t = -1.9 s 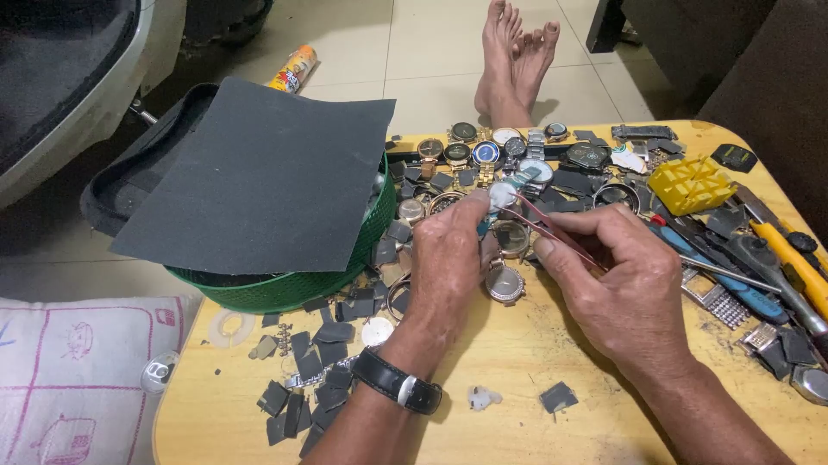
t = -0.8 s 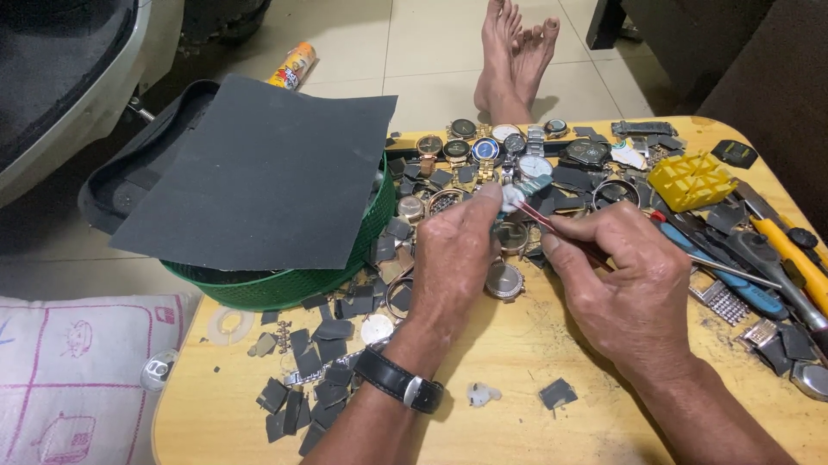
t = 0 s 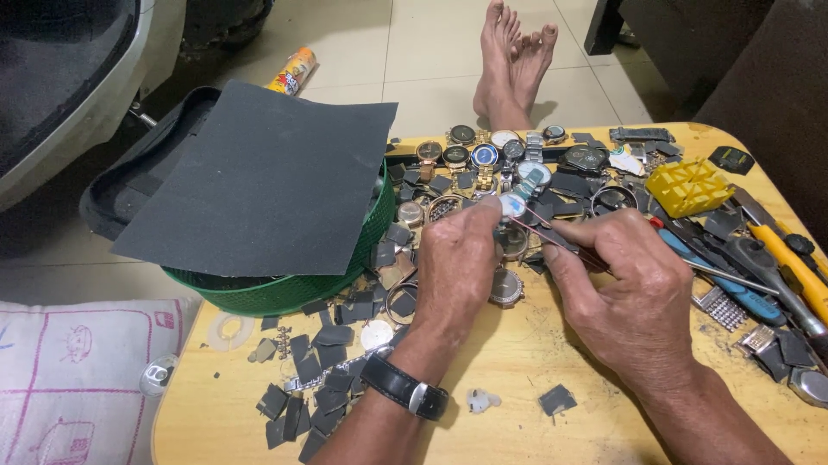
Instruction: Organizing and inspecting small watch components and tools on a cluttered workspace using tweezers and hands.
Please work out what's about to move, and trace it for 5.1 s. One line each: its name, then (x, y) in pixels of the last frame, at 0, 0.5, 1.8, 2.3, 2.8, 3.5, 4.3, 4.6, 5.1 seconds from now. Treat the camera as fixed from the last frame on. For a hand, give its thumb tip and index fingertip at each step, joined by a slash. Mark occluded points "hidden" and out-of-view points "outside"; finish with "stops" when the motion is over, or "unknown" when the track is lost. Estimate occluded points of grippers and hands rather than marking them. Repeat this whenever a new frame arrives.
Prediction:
red tweezers: (559, 238) (555, 239) (562, 231) (558, 234) (564, 233) (576, 225) (564, 233) stops
left hand: (489, 204)/(509, 240) (488, 205)/(506, 244) (496, 216)/(514, 238) (499, 203)/(506, 233) (496, 205)/(507, 227) (504, 206)/(513, 233) (501, 207)/(500, 247) (501, 217)/(512, 242) (512, 207)/(517, 252)
right hand: (556, 250)/(553, 235) (552, 257)/(548, 240) (560, 248)/(562, 236) (554, 259)/(555, 244) (565, 266)/(567, 239) (580, 260)/(579, 232) (575, 262)/(568, 242) stops

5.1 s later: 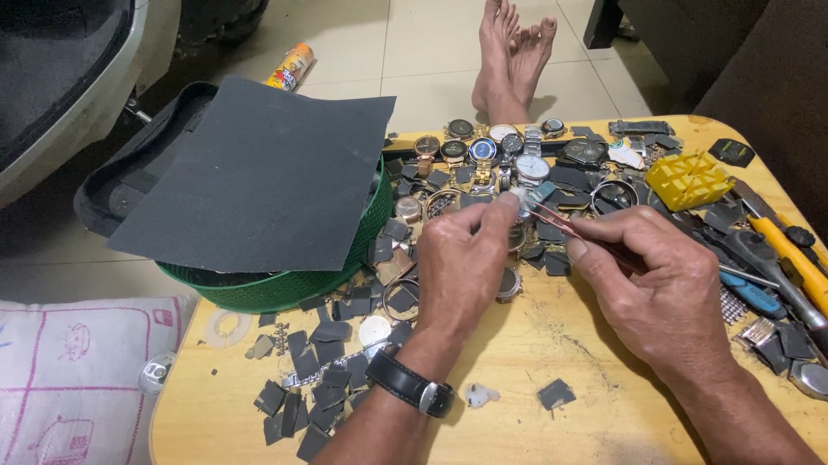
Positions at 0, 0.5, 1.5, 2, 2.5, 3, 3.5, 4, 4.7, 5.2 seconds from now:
left hand: (510, 201)/(515, 247) (514, 208)/(504, 261) (517, 227)/(511, 209) (513, 222)/(506, 204) (511, 219)/(516, 211) (502, 215)/(520, 236) (498, 211)/(519, 207) (508, 224)/(524, 212) (501, 220)/(518, 214) (498, 223)/(505, 204)
right hand: (577, 255)/(572, 235) (585, 249)/(581, 228) (580, 248)/(577, 233) (582, 242)/(580, 229) (580, 239)/(578, 228) (570, 239)/(568, 223) (577, 241)/(574, 228) (574, 236)/(572, 222) (565, 241)/(561, 227) (575, 236)/(572, 223)

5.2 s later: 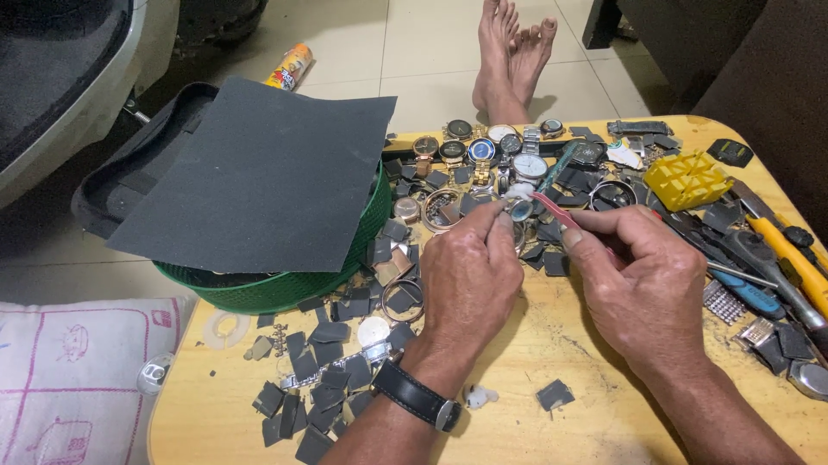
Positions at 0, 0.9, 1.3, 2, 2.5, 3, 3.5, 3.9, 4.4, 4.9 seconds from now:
small blue-dial watch with teal strap: (520, 209) (497, 188) (503, 192) (517, 201) (515, 202) (512, 204) (521, 209) stops
red tweezers: (564, 218) (554, 223) (567, 217) (572, 214) (550, 228) (557, 231) (563, 232) (574, 222) (562, 229) (556, 230)
white cotton wad: (520, 191) (511, 203) (525, 191) (531, 187) (509, 209) (504, 203) (510, 208) (531, 198) (520, 211) hidden
left hand: (499, 225)/(506, 206) (485, 204)/(502, 224) (489, 208)/(509, 230) (502, 214)/(521, 233) (496, 195)/(514, 241) (485, 201)/(484, 248) (493, 205)/(507, 240) (493, 202)/(492, 252) (506, 213)/(513, 245) (509, 201)/(517, 234)
right hand: (575, 238)/(573, 226) (570, 245)/(568, 233) (576, 239)/(576, 220) (578, 240)/(581, 226) (560, 250)/(556, 236) (562, 258)/(558, 232) (565, 256)/(563, 233) (581, 247)/(583, 234) (575, 252)/(570, 238) (567, 257)/(561, 237)

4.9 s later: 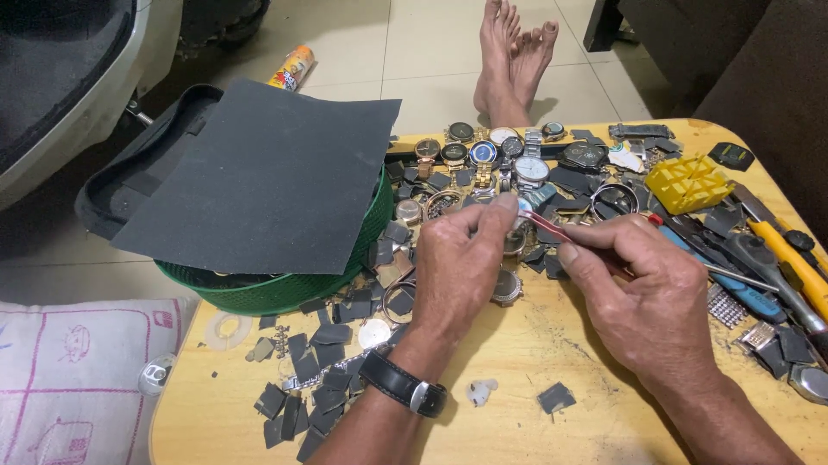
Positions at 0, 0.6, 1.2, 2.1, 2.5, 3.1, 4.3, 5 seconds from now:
small blue-dial watch with teal strap: (520, 208) (522, 210) (532, 221) (528, 216) (527, 215) (523, 210) stops
red tweezers: (556, 231) (567, 232) (569, 237) (572, 229) (565, 230) (566, 231) (565, 228) (575, 227)
left hand: (510, 203)/(518, 235) (506, 207)/(517, 226) (517, 219)/(508, 260) (514, 228)/(523, 233) (509, 227)/(528, 232) (508, 221)/(522, 229) (506, 221)/(521, 224) (504, 220)/(520, 234)
right hand: (568, 258)/(561, 239) (580, 256)/(576, 237) (577, 264)/(571, 239) (581, 255)/(581, 238) (573, 254)/(572, 238) (576, 257)/(574, 239) (575, 255)/(574, 236) (581, 250)/(583, 233)

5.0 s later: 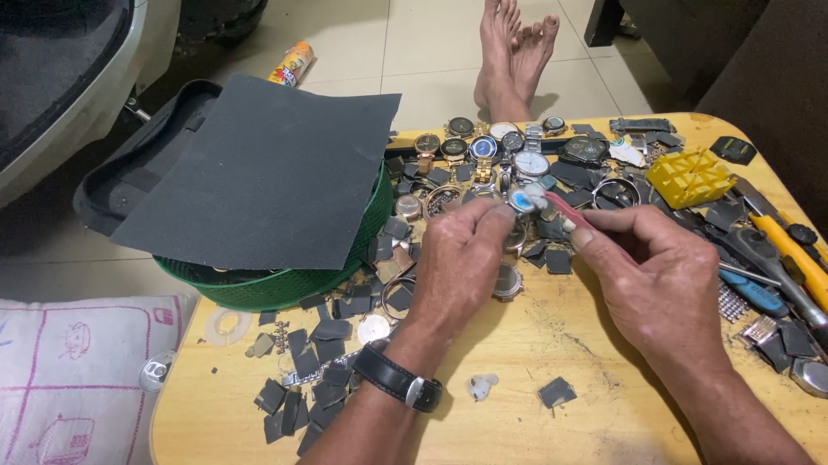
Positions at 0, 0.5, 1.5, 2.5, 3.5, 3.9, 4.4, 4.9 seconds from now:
right hand: (583, 243)/(584, 226) (584, 245)/(588, 230) (578, 246)/(582, 227) (574, 239)/(577, 224) (574, 247)/(577, 230) (580, 242)/(586, 228) (574, 246)/(576, 229) (568, 252)/(570, 233)

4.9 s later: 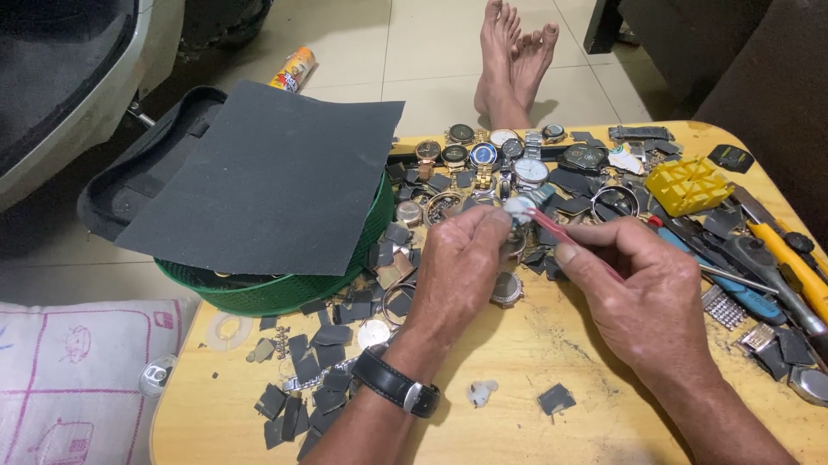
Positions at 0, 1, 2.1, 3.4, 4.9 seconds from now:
small blue-dial watch with teal strap: (519, 209) (509, 201) (514, 198) (485, 117) (478, 140)
red tweezers: (559, 234) (565, 233) (574, 226) (585, 218) (581, 220)
white cotton wad: (519, 207) (522, 206) (535, 199) (549, 191) (542, 193)
left hand: (503, 215)/(521, 236) (492, 209)/(509, 232) (498, 207)/(508, 238) (469, 134)/(483, 116) (472, 148)/(468, 143)
right hand: (566, 260)/(568, 241) (572, 257)/(574, 242) (579, 254)/(583, 237) (591, 246)/(599, 228) (585, 244)/(593, 232)

